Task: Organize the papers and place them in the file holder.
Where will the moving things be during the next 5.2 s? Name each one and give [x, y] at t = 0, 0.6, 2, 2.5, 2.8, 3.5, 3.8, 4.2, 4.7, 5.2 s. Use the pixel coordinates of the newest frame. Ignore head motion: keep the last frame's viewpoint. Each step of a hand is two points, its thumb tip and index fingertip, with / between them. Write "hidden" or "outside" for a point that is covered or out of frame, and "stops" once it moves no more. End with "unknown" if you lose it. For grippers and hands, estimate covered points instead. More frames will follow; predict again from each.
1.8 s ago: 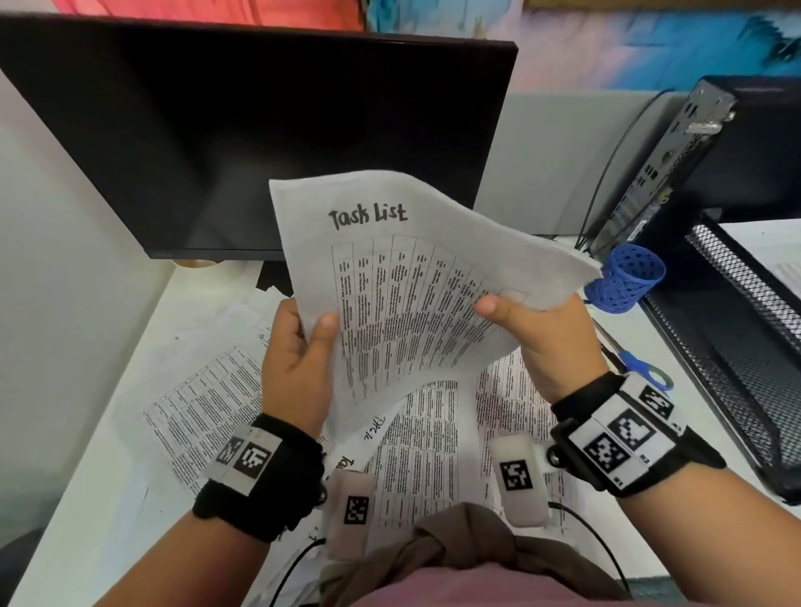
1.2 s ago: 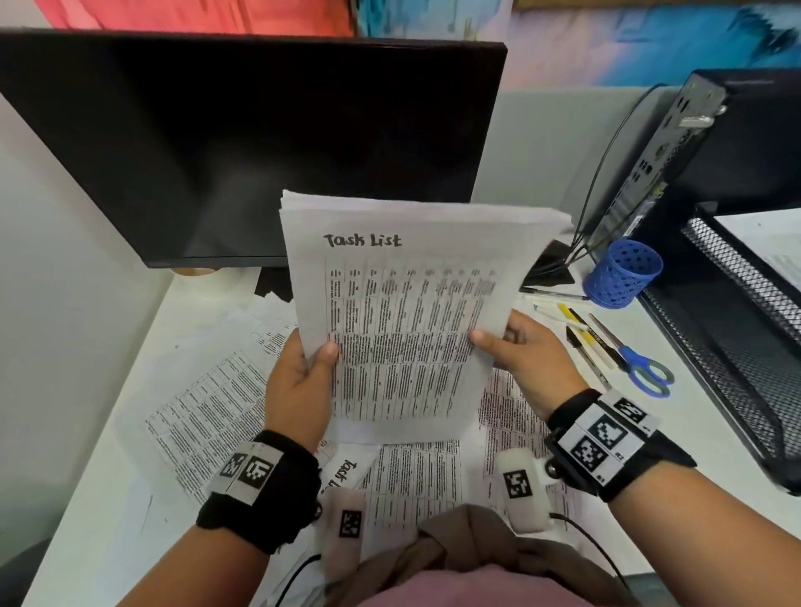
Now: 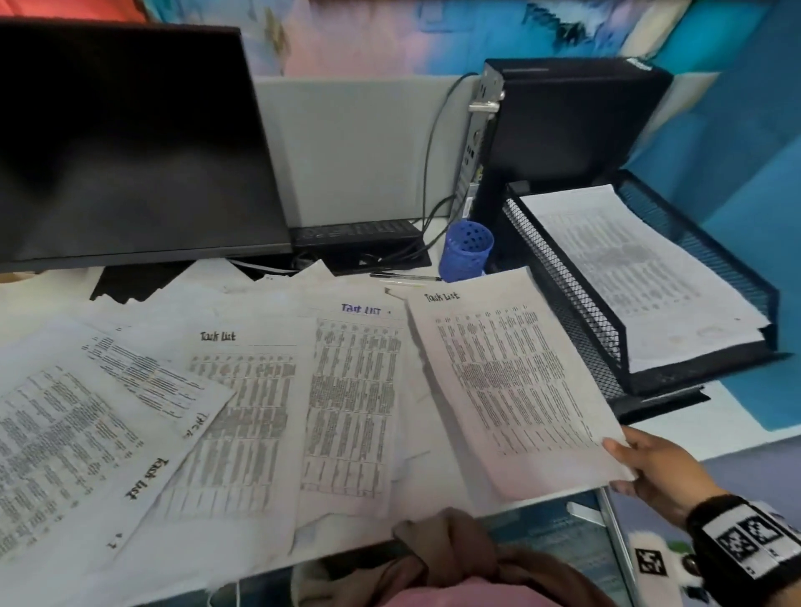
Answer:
stack of Task List papers: [56, 457] [56, 457] [56, 457] [69, 442] [119, 471] [157, 459] [162, 469] [157, 432] [224, 404] [211, 312]

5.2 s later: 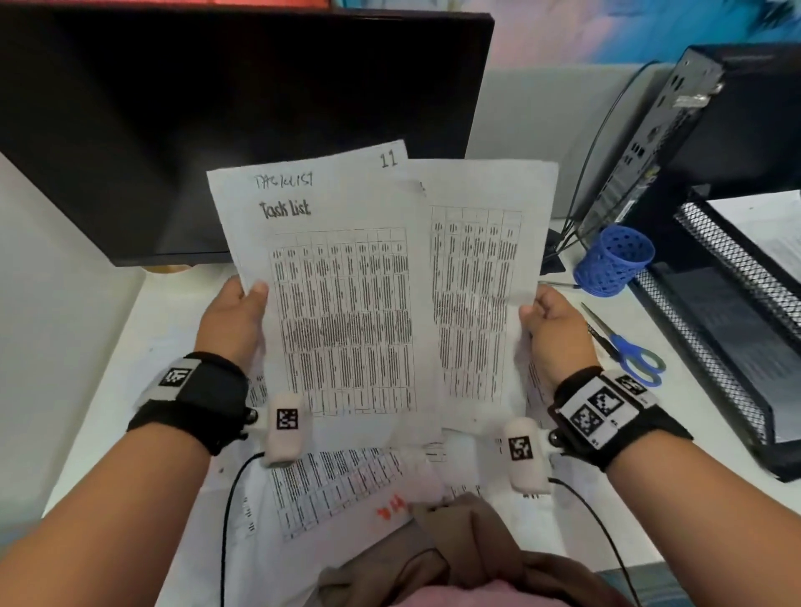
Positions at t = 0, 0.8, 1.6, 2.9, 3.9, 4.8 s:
stack of Task List papers: [363, 313] [389, 420] [373, 409] [382, 398] [300, 421] [322, 421]
left hand: [258, 280]/[268, 273] [350, 395]/[338, 405] [335, 382]/[330, 387] [337, 384]/[314, 396] [236, 400]/[221, 414] [267, 402]/[258, 388]
right hand: [522, 311]/[509, 295] [517, 360]/[538, 349] [630, 351]/[628, 349] [509, 408]/[473, 389] [469, 374]/[466, 384] [430, 375]/[445, 341]

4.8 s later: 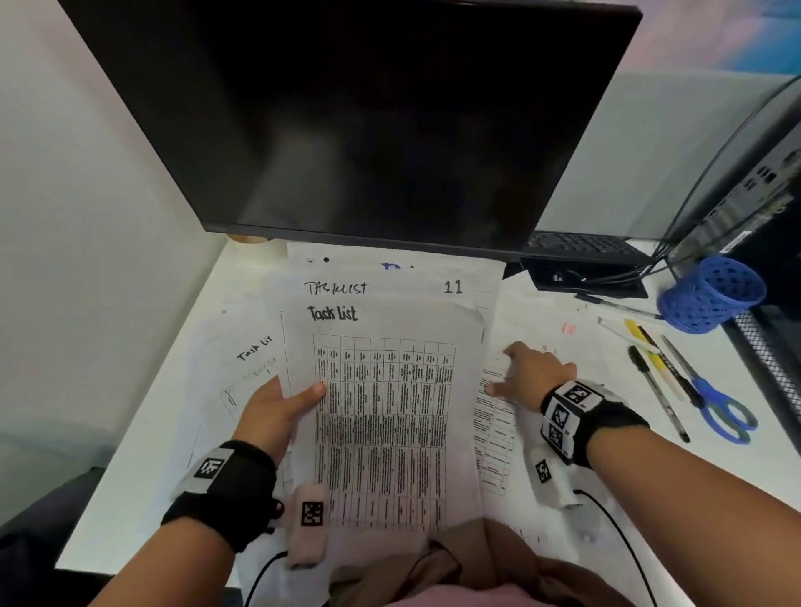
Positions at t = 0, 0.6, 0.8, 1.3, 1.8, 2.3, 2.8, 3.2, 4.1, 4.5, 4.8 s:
stack of Task List papers: [382, 413] [367, 406] [374, 412] [382, 415] [438, 339] [492, 295] [526, 321] [503, 315] [524, 320] [530, 330] [599, 326]
left hand: [327, 383]/[319, 368] [309, 385]/[309, 370] [318, 383]/[314, 372] [323, 384]/[322, 372] [357, 307]/[364, 286] [411, 265]/[396, 225] [481, 313]/[447, 251] [438, 301]/[428, 268] [440, 336]/[441, 316] [440, 352]/[446, 329] [498, 364]/[501, 332]
right hand: [486, 384]/[505, 352] [520, 402]/[551, 392] [514, 409]/[544, 398] [517, 415]/[529, 401] [586, 376]/[570, 339] [611, 315]/[614, 305] [635, 286]/[729, 216] [628, 246]/[640, 192] [581, 372]/[581, 330] [604, 390]/[608, 361] [661, 454]/[657, 416]

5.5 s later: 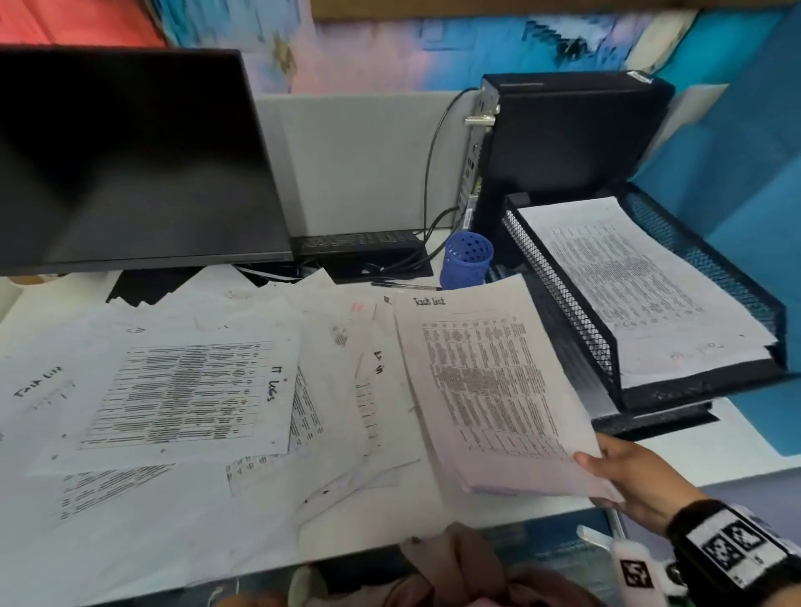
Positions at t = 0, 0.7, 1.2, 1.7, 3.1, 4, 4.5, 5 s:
stack of IT Logs papers: [182, 394] [182, 394] [182, 394] [182, 394] [205, 425] [161, 447] [158, 479] [166, 430]

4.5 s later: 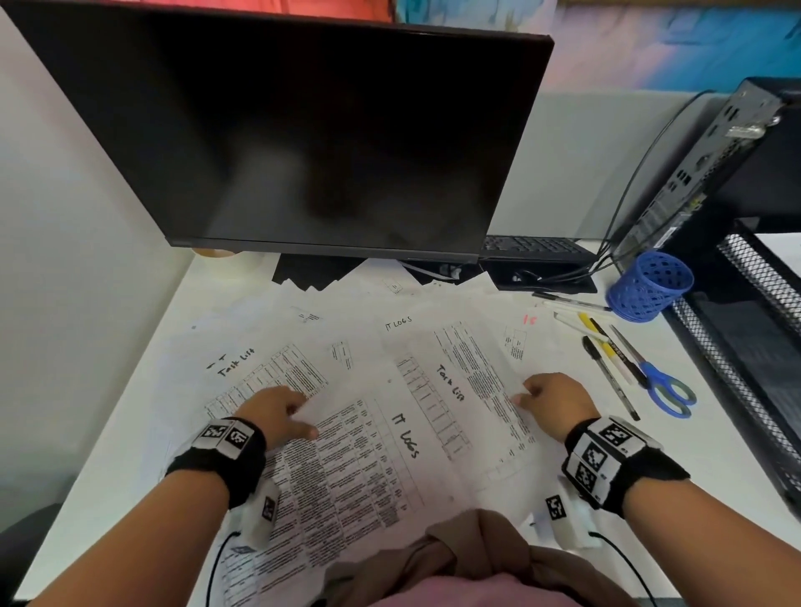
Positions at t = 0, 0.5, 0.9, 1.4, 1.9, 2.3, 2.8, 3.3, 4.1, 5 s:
stack of IT Logs papers: [350, 476] [352, 425] [344, 423] [368, 433] [309, 429] [408, 398] [390, 408] [374, 407] [393, 431] [442, 246]
left hand: [320, 432]/[305, 417] [222, 417]/[187, 417] [225, 421]/[214, 426] [274, 417]/[272, 416] [227, 408]/[172, 375] [309, 405]/[305, 401] [287, 401]/[275, 409] [318, 417]/[296, 409] [339, 414]/[333, 414] [367, 289]/[349, 249]
right hand: [511, 394]/[522, 407] [527, 405]/[545, 412] [523, 402]/[534, 408] [545, 417]/[541, 424] [588, 398]/[575, 384] [480, 415]/[475, 418] [455, 417]/[456, 412] [487, 382]/[486, 385] [507, 382]/[511, 373] [544, 288]/[539, 278]

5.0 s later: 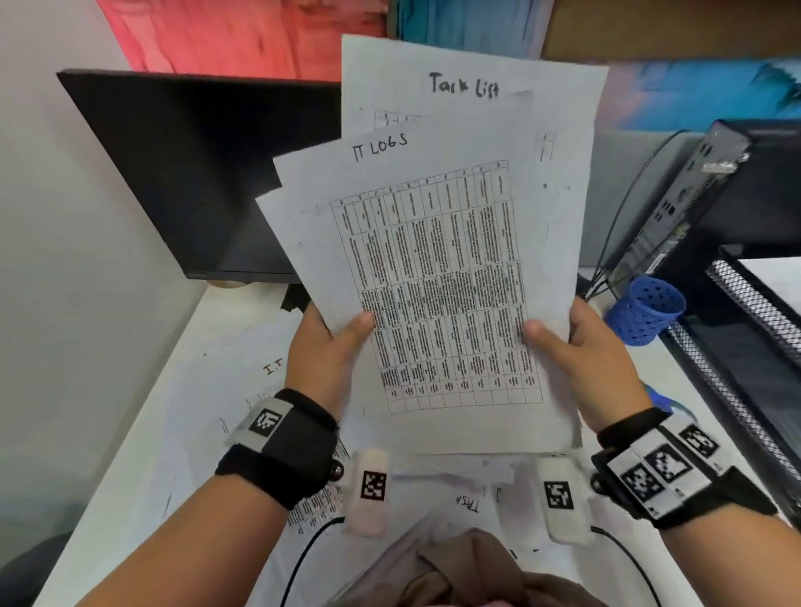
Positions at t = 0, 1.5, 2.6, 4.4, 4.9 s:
stack of IT Logs papers: [438, 275] [459, 336] hidden hidden hidden
left hand: [369, 316]/[353, 279] [396, 372]/[390, 358] unknown
right hand: [534, 313]/[528, 304] [508, 359]/[509, 329] unknown

